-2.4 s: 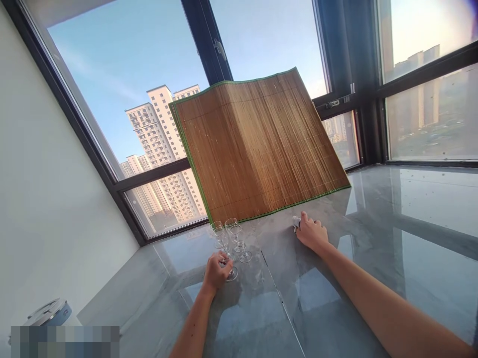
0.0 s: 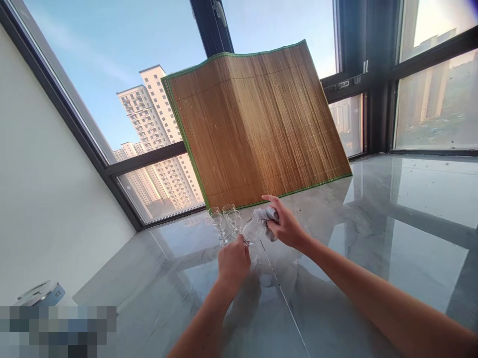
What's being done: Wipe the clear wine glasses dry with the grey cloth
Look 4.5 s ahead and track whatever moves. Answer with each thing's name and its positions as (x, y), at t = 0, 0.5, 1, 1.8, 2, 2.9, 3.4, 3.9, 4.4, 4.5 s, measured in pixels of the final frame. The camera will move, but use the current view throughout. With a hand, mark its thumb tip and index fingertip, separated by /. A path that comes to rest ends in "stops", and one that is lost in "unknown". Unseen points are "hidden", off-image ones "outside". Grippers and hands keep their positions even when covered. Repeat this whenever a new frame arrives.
grey cloth: (267, 218) (269, 237) (261, 235) (260, 238) (257, 234) (266, 233) (268, 245) (267, 229) (272, 224) (280, 217)
clear wine glass: (251, 232) (253, 239) (252, 236) (253, 241) (252, 238) (255, 241) (253, 249) (260, 239) (264, 234) (264, 234)
left hand: (244, 246)/(244, 242) (240, 250)/(242, 249) (238, 247)/(240, 247) (242, 248)/(244, 246) (242, 245)/(244, 239) (252, 247)/(255, 243) (258, 250)/(256, 248) (259, 247)/(260, 250) (259, 248)/(263, 242) (257, 248)/(261, 242)
right hand: (271, 223)/(261, 200) (265, 231)/(254, 216) (264, 235)/(255, 215) (258, 221)/(250, 217) (253, 226)/(250, 213) (259, 236)/(252, 205) (256, 259)/(247, 216) (266, 220)/(259, 200) (273, 215)/(270, 195) (282, 206)/(280, 188)

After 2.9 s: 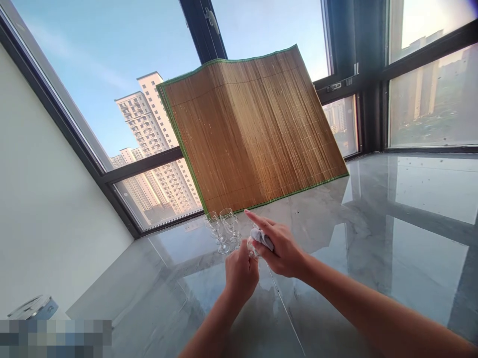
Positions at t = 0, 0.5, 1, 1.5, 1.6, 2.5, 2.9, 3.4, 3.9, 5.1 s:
grey cloth: (261, 240) (261, 254) (263, 234) (268, 229) (276, 222) (246, 247) (248, 248) (276, 214) (280, 214) (283, 213)
clear wine glass: (253, 247) (251, 255) (257, 244) (259, 240) (260, 239) (231, 241) (233, 239) (263, 210) (268, 211) (272, 210)
left hand: (250, 252)/(252, 248) (256, 256)/(254, 254) (256, 253)/(258, 256) (257, 253)/(260, 248) (255, 254)/(258, 248) (241, 250)/(233, 236) (243, 248)/(235, 237) (239, 245)/(230, 233) (233, 243)/(224, 238) (241, 243)/(232, 233)
right hand: (256, 242)/(247, 210) (252, 266)/(242, 223) (262, 226)/(255, 205) (269, 220)/(265, 200) (277, 211)/(275, 192) (243, 250)/(236, 227) (244, 258)/(238, 229) (270, 219)/(273, 205) (277, 220)/(279, 206) (281, 219)/(282, 206)

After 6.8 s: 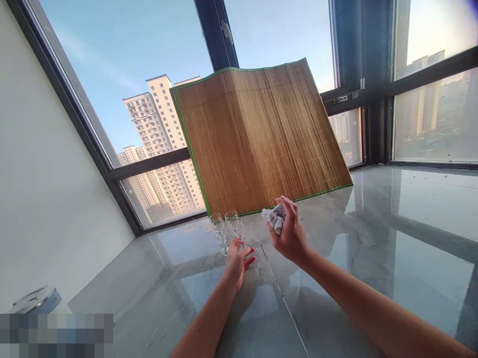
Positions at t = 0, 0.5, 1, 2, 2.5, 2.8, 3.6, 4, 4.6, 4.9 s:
grey cloth: (274, 217) (260, 259) (265, 249) (268, 251) (258, 241) (261, 256) (260, 260) (265, 232) (262, 245) (264, 230)
clear wine glass: hidden (236, 238) (236, 238) (236, 238) (236, 238) (236, 238) (243, 237) (247, 237) (251, 244) (252, 246)
right hand: (271, 222)/(281, 197) (261, 254)/(255, 228) (277, 251)/(265, 224) (281, 254)/(264, 229) (267, 249)/(259, 211) (270, 267)/(256, 218) (270, 272)/(252, 223) (271, 236)/(266, 210) (265, 245)/(257, 214) (271, 234)/(264, 210)

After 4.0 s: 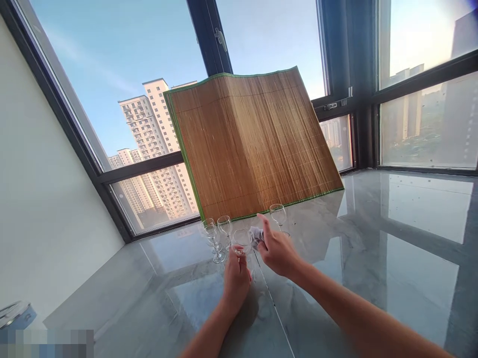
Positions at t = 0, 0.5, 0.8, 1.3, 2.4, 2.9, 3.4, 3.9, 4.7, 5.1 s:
grey cloth: (257, 238) (254, 252) (256, 236) (260, 250) (250, 259) (249, 263) (250, 261) (258, 240) (263, 236) (252, 282)
clear wine glass: (240, 243) (243, 250) (244, 252) (245, 251) (241, 256) (241, 258) (241, 257) (239, 257) (235, 256) (233, 255)
left hand: (243, 253)/(244, 250) (240, 263)/(236, 247) (242, 267)/(243, 250) (241, 266)/(237, 249) (234, 266)/(234, 244) (234, 267)/(236, 246) (235, 267)/(239, 250) unknown
right hand: (263, 242)/(258, 216) (256, 252)/(248, 220) (263, 240)/(256, 216) (259, 248)/(251, 231) (254, 268)/(244, 231) (256, 266)/(243, 235) (250, 272)/(238, 238) (255, 246)/(250, 223) (262, 245)/(255, 227) (260, 292)/(232, 270)

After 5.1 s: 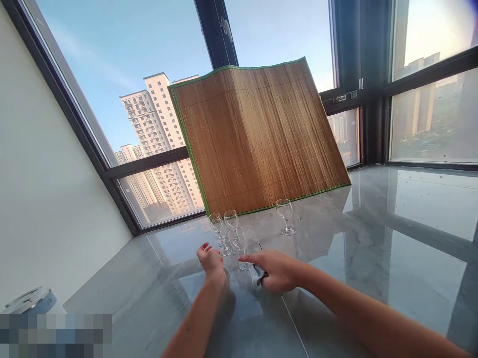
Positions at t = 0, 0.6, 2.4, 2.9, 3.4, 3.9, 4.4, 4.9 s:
grey cloth: (260, 273) (255, 275) (279, 250) (263, 245) (265, 249) (260, 249) (263, 249) (263, 240)
clear wine glass: (240, 249) (244, 246) (295, 225) stops
clear wine glass: (223, 239) (223, 239) (223, 238) (236, 240) (250, 243) (246, 239) (245, 245) (247, 245)
left hand: (218, 252)/(209, 244) (224, 243)/(221, 237) (228, 245)/(226, 240) unknown
right hand: (268, 283)/(240, 262) (262, 283)/(250, 268) (283, 254)/(279, 249) (269, 253)/(260, 234) (269, 258)/(257, 232) (259, 243)/(251, 237) (260, 247)/(253, 236) (263, 243)/(260, 221)

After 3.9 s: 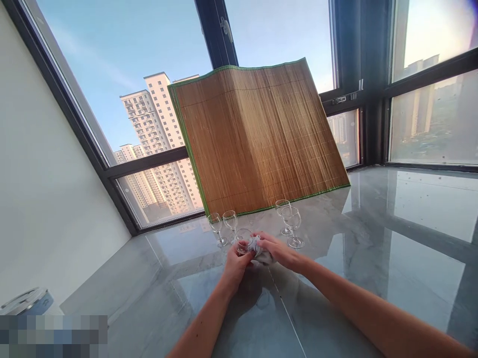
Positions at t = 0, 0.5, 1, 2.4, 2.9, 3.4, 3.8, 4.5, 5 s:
grey cloth: (259, 250) (262, 250) (261, 240) (261, 235) (260, 245) (265, 232) (252, 256) (261, 247) (265, 238)
clear wine glass: (245, 240) (244, 245) (246, 245) (240, 242) (242, 244) (232, 235) (238, 240) (255, 231) (261, 227)
left hand: (257, 250)/(251, 248) (253, 246)/(248, 248) (251, 247)/(247, 246) (239, 249)/(237, 245) (236, 253)/(239, 245) (244, 245)/(236, 244) (244, 255)/(248, 236) (237, 249)/(240, 244) (242, 255)/(244, 244)
right hand: (258, 244)/(250, 238) (259, 248)/(252, 236) (262, 244)/(259, 222) (262, 241)/(258, 222) (257, 247)/(254, 228) (262, 233)/(264, 215) (252, 260)/(247, 232) (258, 247)/(257, 228) (263, 238)/(264, 221)

